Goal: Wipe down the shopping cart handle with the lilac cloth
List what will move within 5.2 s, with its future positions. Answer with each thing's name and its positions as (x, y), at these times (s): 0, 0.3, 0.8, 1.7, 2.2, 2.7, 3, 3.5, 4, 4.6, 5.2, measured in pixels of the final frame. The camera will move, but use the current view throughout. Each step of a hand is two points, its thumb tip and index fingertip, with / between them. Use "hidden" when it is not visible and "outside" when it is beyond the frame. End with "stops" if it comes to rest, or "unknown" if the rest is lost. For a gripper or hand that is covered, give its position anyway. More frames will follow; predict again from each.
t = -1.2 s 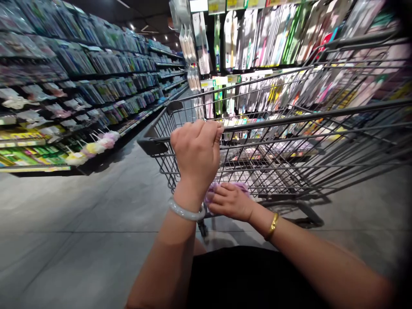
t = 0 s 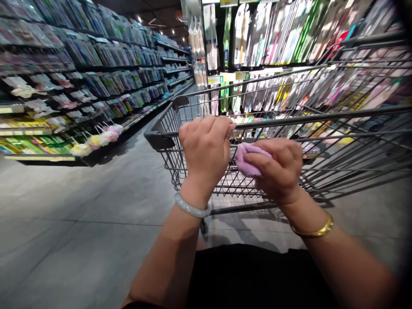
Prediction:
lilac cloth: (248, 160) (262, 151) (271, 150) (319, 126) (344, 118) (312, 132) (346, 121) (324, 134) (304, 146) (245, 166) (235, 178)
dark grey wire shopping cart: (269, 137) (268, 136) (261, 134) (268, 138) (267, 139) (258, 142) stops
left hand: (233, 126)/(230, 129) (235, 126)/(231, 130) (235, 126)/(232, 130) (235, 127)/(232, 132) (230, 127)/(228, 132) (208, 120)/(202, 143) (200, 118)/(196, 143) (254, 129)/(241, 135) (251, 128)/(237, 134) (249, 128)/(236, 133) (246, 129)/(233, 133)
right hand: (241, 164)/(241, 160) (252, 157)/(255, 150) (262, 150)/(266, 142) (311, 120)/(314, 111) (343, 109)/(338, 104) (300, 130)/(303, 119) (326, 120)/(332, 107) (305, 133)/(323, 120) (285, 145)/(301, 136) (241, 174)/(242, 168) (226, 189)/(223, 186)

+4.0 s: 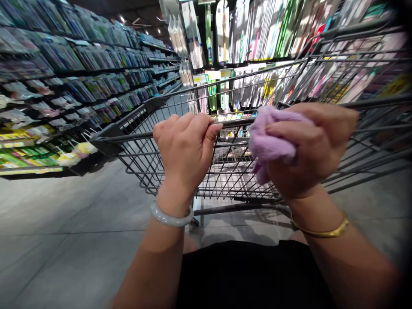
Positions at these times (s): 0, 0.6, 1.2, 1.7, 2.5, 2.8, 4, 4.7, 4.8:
lilac cloth: (272, 139) (224, 163) (218, 175) (223, 165) (240, 152) (288, 131) (328, 118) (308, 127) (296, 131)
right hand: (256, 140)/(268, 130) (221, 171)/(220, 166) (210, 187)/(206, 184) (223, 171)/(221, 166) (240, 155)/(246, 146) (276, 129)/(288, 116) (297, 128)/(307, 106) (297, 123)/(312, 107) (288, 129)/(301, 115)

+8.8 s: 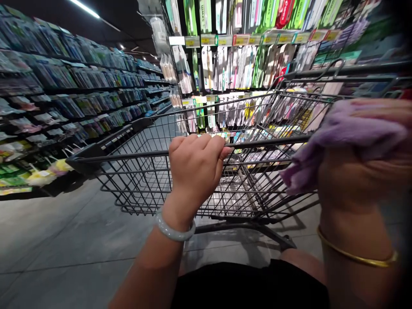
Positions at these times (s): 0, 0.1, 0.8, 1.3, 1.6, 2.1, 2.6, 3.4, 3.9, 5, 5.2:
lilac cloth: hidden (289, 153) (306, 146) (310, 146) (267, 159) (267, 162) (250, 163) (327, 151) (257, 160) (223, 179) (223, 180)
dark grey wire shopping cart: (222, 166) (224, 164) (226, 163) (223, 164) (223, 164) (223, 165) (223, 167) (223, 166) (220, 161) (213, 158) (212, 158)
left hand: (231, 148)/(219, 154) (231, 148)/(219, 153) (232, 147)/(220, 153) (231, 147)/(219, 153) (230, 147)/(218, 153) (227, 147)/(215, 154) (225, 149)/(213, 155) (222, 148)/(210, 153) (213, 142)/(205, 147) (208, 141)/(203, 142) (206, 141)/(201, 142)

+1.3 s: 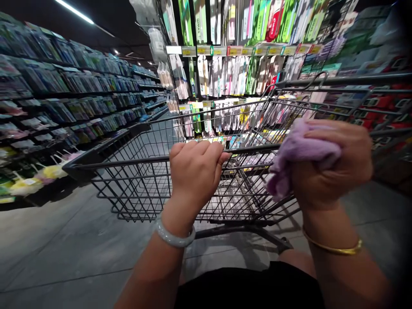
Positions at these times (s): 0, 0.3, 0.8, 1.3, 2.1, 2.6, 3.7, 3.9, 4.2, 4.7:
lilac cloth: (299, 152) (262, 164) (262, 167) (247, 168) (314, 156) (254, 165) (222, 184) (221, 184) (214, 192) (209, 198)
dark grey wire shopping cart: (222, 169) (222, 170) (222, 170) (222, 172) (222, 171) (218, 166) (212, 163) (211, 163) (211, 164) (206, 164)
left hand: (229, 153)/(217, 159) (228, 153)/(217, 159) (225, 153)/(214, 160) (223, 155)/(212, 160) (221, 155)/(210, 159) (212, 149)/(204, 153) (207, 148)/(202, 149) (205, 148)/(200, 149) stops
right hand: (285, 147)/(294, 140) (263, 160)/(266, 153) (260, 165)/(265, 156) (246, 175)/(247, 169) (302, 151)/(314, 142) (252, 169)/(255, 166) (221, 192)/(218, 189) (219, 192)/(216, 188) (205, 206)/(202, 204) (202, 214)/(201, 211)

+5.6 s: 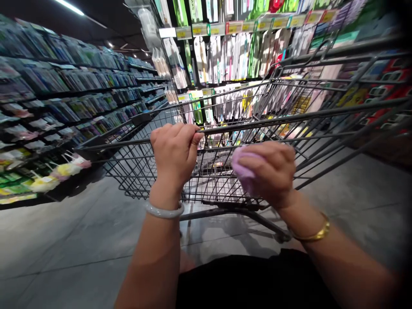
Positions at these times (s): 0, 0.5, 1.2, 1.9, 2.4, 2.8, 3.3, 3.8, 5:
lilac cloth: (245, 167) (263, 155) (239, 161) (292, 143) (246, 150) (235, 153) (201, 155) (196, 142) (252, 116)
dark grey wire shopping cart: (207, 149) (213, 149) (205, 152) (206, 155) (207, 152) (201, 152) (180, 153) (167, 156) (165, 148)
left hand: (202, 133)/(199, 136) (217, 135)/(216, 129) (195, 135)/(193, 138) (217, 139)/(209, 138) (207, 132)/(194, 147) (201, 135)/(188, 149) (169, 133)/(162, 153) (186, 132)/(188, 147) (177, 121)/(177, 137)
right hand: (236, 170)/(236, 164) (248, 157)/(253, 150) (237, 162)/(239, 155) (282, 139)/(292, 124) (238, 155)/(240, 145) (226, 161)/(229, 151) (203, 165)/(199, 155) (200, 143)/(191, 131) (240, 107)/(243, 94)

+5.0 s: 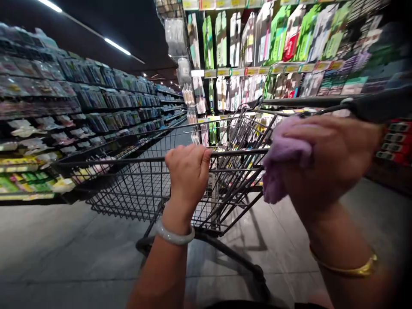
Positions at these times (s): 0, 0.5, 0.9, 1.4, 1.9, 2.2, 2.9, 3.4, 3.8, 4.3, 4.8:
lilac cloth: (283, 156) (249, 178) (233, 182) (225, 193) (215, 199) (219, 188) (203, 209) (201, 204) (206, 213) (202, 216) (201, 212)
dark grey wire shopping cart: (196, 172) (181, 181) (186, 179) (187, 179) (189, 179) (192, 176) (189, 175) (186, 174) (186, 174) (183, 173) (183, 172)
left hand: (211, 150)/(206, 163) (213, 154)/(217, 149) (219, 158)/(219, 152) (219, 160)/(218, 152) (215, 159)/(221, 149) (199, 180)/(206, 176) (193, 187)/(186, 177) (193, 185)/(187, 183) (193, 185)/(187, 183) (193, 185)/(187, 183) (190, 186)/(186, 184)
right hand: (272, 147)/(276, 139) (238, 178)/(238, 173) (231, 188)/(231, 183) (224, 198)/(223, 194) (218, 203)/(214, 200) (219, 195)/(217, 190) (204, 209)/(203, 206) (202, 205)/(201, 201) (197, 229)/(197, 227) (198, 232)/(198, 232) (200, 222)/(198, 222)

